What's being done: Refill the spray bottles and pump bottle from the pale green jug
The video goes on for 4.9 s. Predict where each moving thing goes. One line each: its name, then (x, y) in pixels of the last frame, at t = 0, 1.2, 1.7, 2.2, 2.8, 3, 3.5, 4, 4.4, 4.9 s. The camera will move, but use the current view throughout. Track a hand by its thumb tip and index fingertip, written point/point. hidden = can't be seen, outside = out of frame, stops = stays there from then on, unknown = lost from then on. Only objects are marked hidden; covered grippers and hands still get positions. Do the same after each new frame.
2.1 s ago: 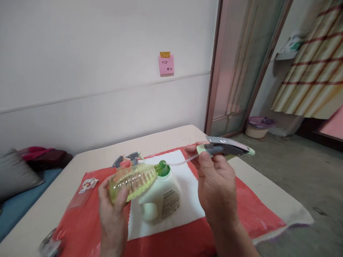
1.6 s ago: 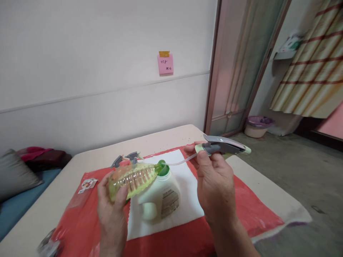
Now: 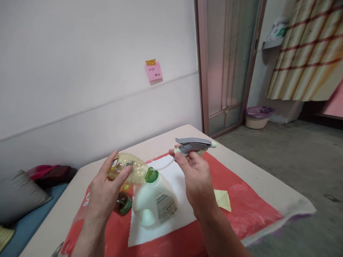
yellow ribbed clear spray bottle: (129, 169) (132, 200) (130, 211) (130, 212) (135, 214) (136, 214) (135, 213) (137, 211) stops
grey trigger spray head with pale green collar and tube: (193, 146) (190, 147) (184, 153) (183, 161) (156, 168) (147, 176) (139, 180) (142, 177) stops
left hand: (128, 164)/(117, 152) (132, 214)/(124, 187) (125, 234)/(127, 195) (121, 234)/(125, 196) unknown
right hand: (177, 150)/(173, 148) (175, 152)/(175, 150) (174, 156)/(174, 153) (170, 163)/(169, 159) (144, 180)/(143, 173) (135, 189)/(134, 180) (127, 197)/(128, 188) (130, 193)/(131, 184) (131, 193)/(130, 187) (124, 193)/(129, 182)

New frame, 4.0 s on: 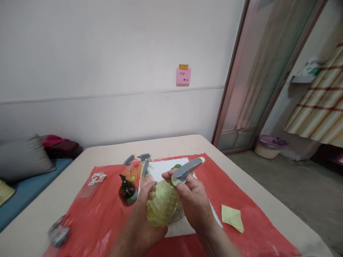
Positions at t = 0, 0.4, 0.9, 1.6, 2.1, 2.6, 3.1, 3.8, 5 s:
yellow ribbed clear spray bottle: (162, 203) (166, 203) (167, 202) (148, 194) (133, 208) (132, 211) (125, 233) (120, 214) (124, 211)
grey trigger spray head with pale green collar and tube: (186, 169) (185, 168) (184, 167) (136, 149) (101, 181) (110, 171) (104, 180) (94, 175) (122, 194)
left hand: (165, 221)/(157, 182) (174, 221)/(163, 186) (181, 208)/(164, 186) (152, 201)/(141, 175) (111, 185)/(111, 182) (102, 185)/(109, 180) (100, 189)/(113, 182) (101, 187)/(99, 184) (113, 205)/(107, 203)
right hand: (177, 182)/(170, 174) (177, 181)/(167, 176) (170, 180)/(167, 172) (138, 217)/(153, 171) (142, 219)/(139, 191) (132, 228)/(136, 187) outside/(123, 213) (130, 240)/(132, 194) (212, 162)/(211, 156)

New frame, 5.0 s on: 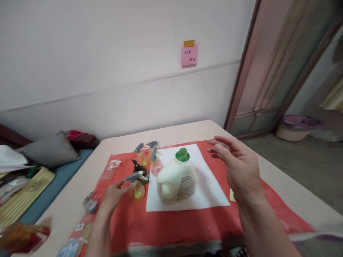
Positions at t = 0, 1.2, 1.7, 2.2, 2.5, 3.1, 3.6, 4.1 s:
yellow ribbed clear spray bottle: (138, 190) (151, 188) (137, 188) stops
grey trigger spray head with pale green collar and tube: (135, 176) hidden (123, 177) (128, 175) stops
pale green jug: (178, 178) (178, 178) (178, 178) (178, 178) (178, 178) (178, 177) (181, 176) (185, 167)
left hand: (128, 184)/(123, 183) (148, 198)/(147, 183) (139, 192)/(135, 184) (142, 187)/(133, 187) (139, 184)/(123, 183) (166, 175)/(163, 172) (170, 176)/(166, 179) (194, 178)/(191, 180)
right hand: (215, 143)/(215, 138) (195, 163)/(196, 162) (195, 162)/(195, 160) (198, 162)/(197, 160) (199, 161)/(199, 160) (223, 152)/(222, 152) (237, 152)/(236, 152) (207, 163)/(206, 164)

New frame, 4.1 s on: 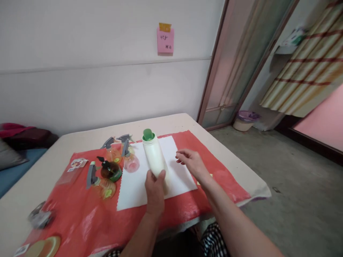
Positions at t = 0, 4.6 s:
pale green jug: (155, 161) (159, 167)
left hand: (165, 170)/(163, 172) outside
right hand: (177, 154)/(177, 155) outside/(174, 254)

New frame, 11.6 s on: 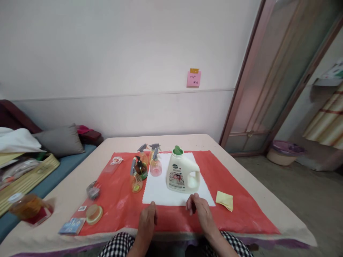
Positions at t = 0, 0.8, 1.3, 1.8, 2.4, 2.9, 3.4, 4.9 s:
left hand: (152, 200)/(155, 219) (163, 192)/(165, 207) (167, 198)/(168, 203) (168, 191)/(167, 201) (177, 201)/(177, 211) (176, 204)/(176, 213) unknown
right hand: (196, 192)/(188, 210) (180, 188)/(180, 209) (175, 194)/(178, 209) (175, 192)/(177, 203) (173, 198)/(177, 210) (172, 205)/(175, 214) (186, 191)/(183, 211) (198, 169)/(201, 161)

